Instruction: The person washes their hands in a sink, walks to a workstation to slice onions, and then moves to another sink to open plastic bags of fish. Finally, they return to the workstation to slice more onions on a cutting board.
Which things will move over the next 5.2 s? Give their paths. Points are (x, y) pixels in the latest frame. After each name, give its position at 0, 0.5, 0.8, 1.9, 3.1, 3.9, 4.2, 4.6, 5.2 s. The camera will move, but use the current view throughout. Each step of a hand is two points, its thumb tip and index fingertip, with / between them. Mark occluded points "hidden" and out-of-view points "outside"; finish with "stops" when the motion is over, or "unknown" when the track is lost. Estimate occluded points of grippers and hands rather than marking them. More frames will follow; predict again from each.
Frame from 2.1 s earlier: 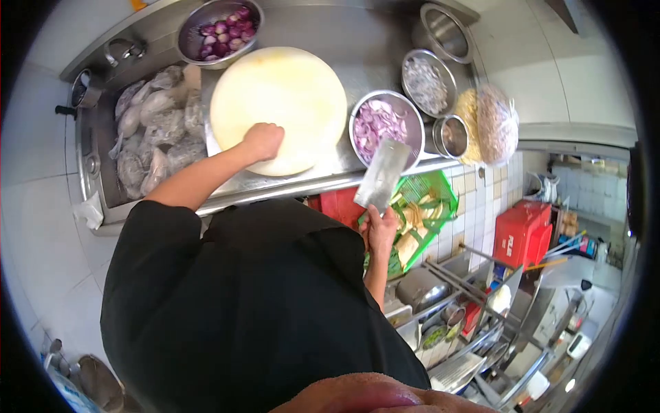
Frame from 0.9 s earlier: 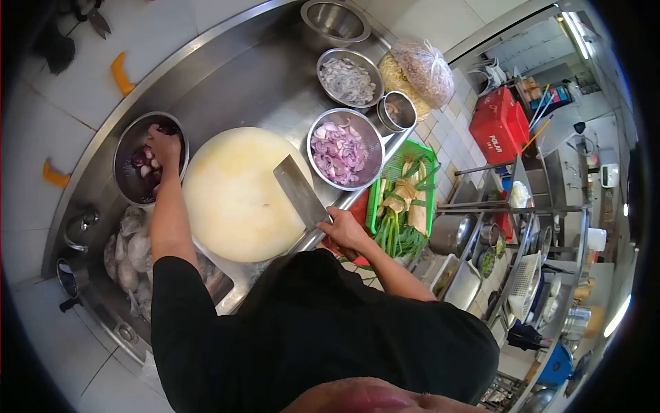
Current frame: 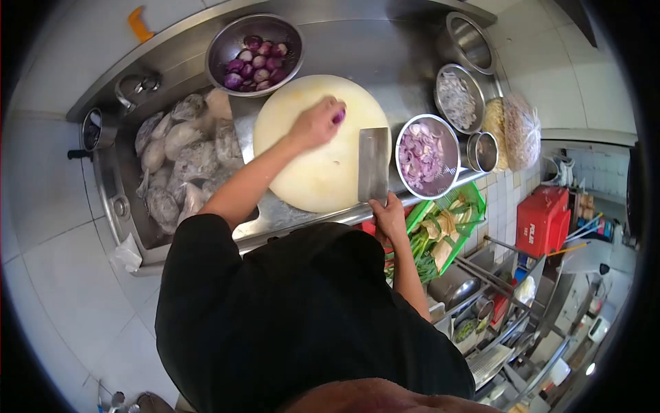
steel cleaver: (373, 165) (373, 165) (372, 164) (368, 199) (352, 192) (344, 193) (342, 195) (341, 197) (345, 193)
peeled red onion: (322, 116) (309, 129) stops
peeled red onion: (338, 115) (330, 138) (330, 138) (342, 193) (332, 202) (333, 204) stops
left hand: (336, 119)/(340, 103) (278, 74)/(282, 69) (283, 73)/(279, 73) (334, 190)/(337, 167) (330, 197)/(331, 182) stops
right hand: (371, 201)/(376, 200) (372, 200)/(378, 200) (372, 199)/(379, 197) (376, 232)/(380, 229) (362, 225)/(370, 225) (357, 228)/(365, 229) (356, 227)/(363, 229) (355, 229)/(362, 229) (356, 224)/(363, 223)

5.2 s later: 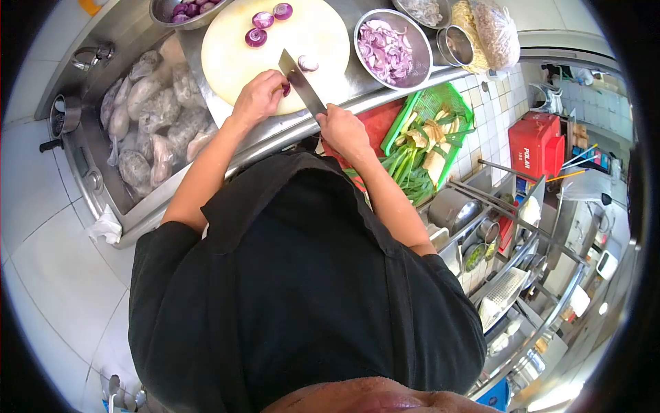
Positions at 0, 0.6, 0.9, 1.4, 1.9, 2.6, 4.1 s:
steel cleaver: (302, 85) (295, 85) (294, 84) (299, 77) (301, 99) (300, 82) (302, 79)
red onion half: (308, 63) (308, 63) (308, 63) (308, 63) (308, 41) (285, 88) (288, 88)
left hand: (281, 91)/(285, 80) (284, 90)/(286, 84) (283, 89)/(284, 84) (287, 84)/(286, 81) (310, 47)/(309, 38) (281, 96)/(283, 86) (285, 89)/(287, 83)

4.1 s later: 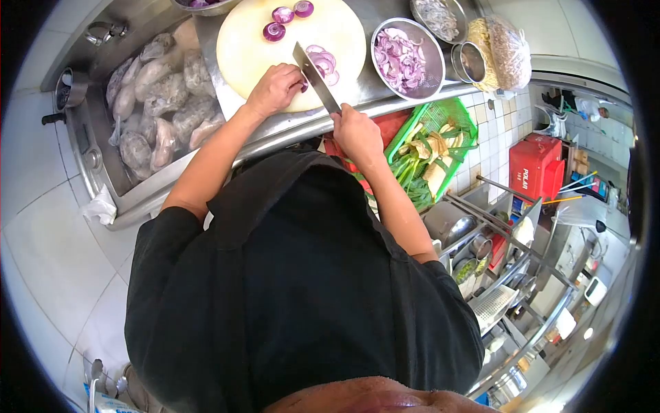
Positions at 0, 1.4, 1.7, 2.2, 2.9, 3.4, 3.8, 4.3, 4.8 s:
steel cleaver: (317, 78) (320, 73) (311, 87) (310, 77) (297, 75) (306, 81) (303, 79) (301, 81) (316, 75)
peeled red onion: (273, 32) (273, 32) (273, 33) (287, 73) (286, 77) (290, 85) stops
left hand: (299, 86)/(301, 81) (293, 78)/(294, 73) (276, 38)/(275, 28) (283, 83)/(282, 71) (284, 84)/(285, 69) (287, 89)/(288, 79) (285, 91)/(288, 80) (287, 90)/(287, 80) (289, 87)/(287, 73)
right hand: (333, 116)/(342, 118) (337, 108)/(347, 111) (332, 118)/(343, 119) (329, 113)/(341, 113) (314, 107)/(325, 106) (322, 113)/(333, 114) (321, 114)/(332, 115) (321, 115)/(332, 117) (330, 107)/(342, 109)

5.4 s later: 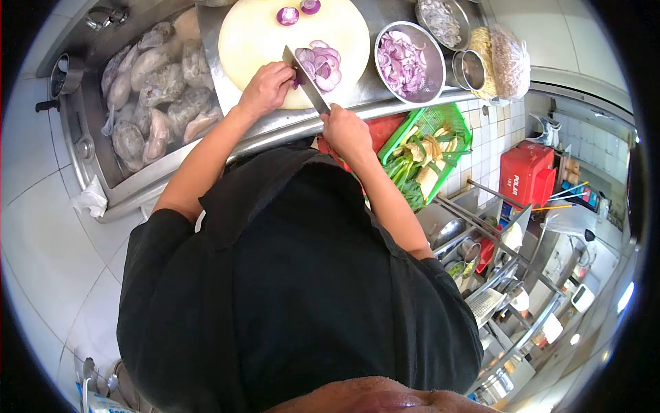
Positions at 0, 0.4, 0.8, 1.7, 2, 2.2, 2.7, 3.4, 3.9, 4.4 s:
steel cleaver: (306, 81) (306, 78) (308, 81) (300, 95) (316, 78) (308, 78) stops
red onion half: hidden hidden hidden (317, 38) (294, 85) stops
left hand: (290, 84)/(293, 77) (289, 82)/(291, 77) (289, 83)/(290, 78) (318, 47)/(314, 37) (293, 88)/(291, 76) (291, 92)/(291, 82) (290, 91)/(291, 84) (292, 89)/(292, 81) stops

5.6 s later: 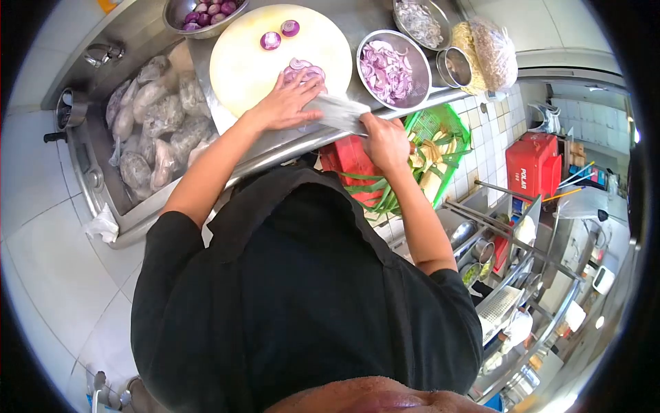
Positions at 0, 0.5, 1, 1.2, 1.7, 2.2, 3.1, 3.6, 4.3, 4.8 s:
steel cleaver: (338, 113) (327, 112) (387, 98) (420, 90) (373, 89) (299, 64) (289, 62) stops
pile of red onion slices: (303, 75) (311, 76) (392, 62) (388, 68) hidden hidden hidden hidden hidden hidden
plastic bag of white fish fillet: (152, 96) (152, 96) (152, 96) (152, 96) (152, 96) (152, 96) (154, 88) (142, 114) (169, 89) (175, 81)
left hand: (321, 116)/(321, 84) (328, 86)/(314, 64) (403, 70)/(400, 54) (403, 66)/(398, 53) (340, 56)/(341, 45) (134, 156)/(131, 155) (135, 98)/(136, 97) (113, 103)/(116, 106) (127, 136)/(122, 138) (124, 125)/(130, 131)
right hand: (368, 134)/(370, 125) (328, 126)/(329, 130) (387, 116)/(388, 119) (416, 119)/(417, 123) (376, 110)/(381, 92) (312, 106)/(319, 91) (151, 97)/(148, 90) (141, 101)/(138, 93) (169, 76)/(166, 72) (131, 124)/(125, 117)

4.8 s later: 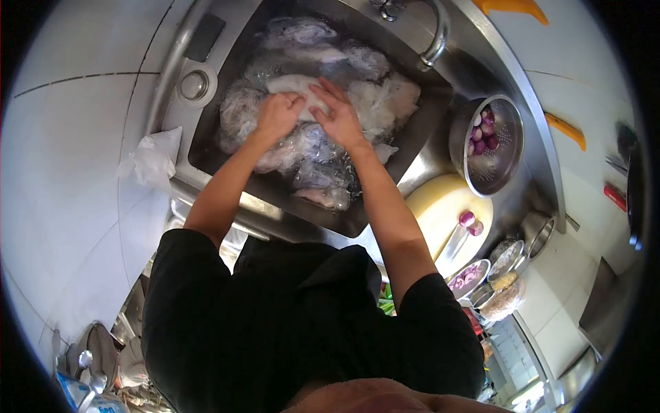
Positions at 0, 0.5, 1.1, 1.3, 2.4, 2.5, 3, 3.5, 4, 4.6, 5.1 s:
plastic bag of white fish fillet: (296, 91) (303, 120) (343, 98) (351, 97) stops
round plastic bag of grey seafood: (240, 114) (240, 114) (240, 114) (246, 110) (275, 153) (284, 161) (293, 174) (277, 135) hidden hidden hidden
knotted plastic bag of grey seafood: (294, 101) (294, 101) (294, 101) (294, 101) (294, 101) (294, 101) (294, 101) (290, 88) (280, 88) (291, 94) (297, 170)
left hand: (307, 99)/(300, 105) (330, 127)/(325, 141) (358, 108)/(353, 111) (278, 122)/(260, 112) (269, 137)/(269, 140) (284, 144)/(282, 148) (293, 158)/(285, 163) (290, 106)/(274, 102) (302, 82)/(300, 81) (284, 93)/(277, 99) (287, 136)/(281, 145)
right hand: (315, 111)/(316, 89) (337, 123)/(331, 109) (375, 105)/(367, 92) (388, 110)/(390, 103) (298, 151)/(294, 135) (300, 159)/(296, 143) (299, 165)/(297, 151) (314, 166)/(313, 162) (325, 162)/(324, 159) (326, 123)/(327, 114) (295, 133)/(286, 117)

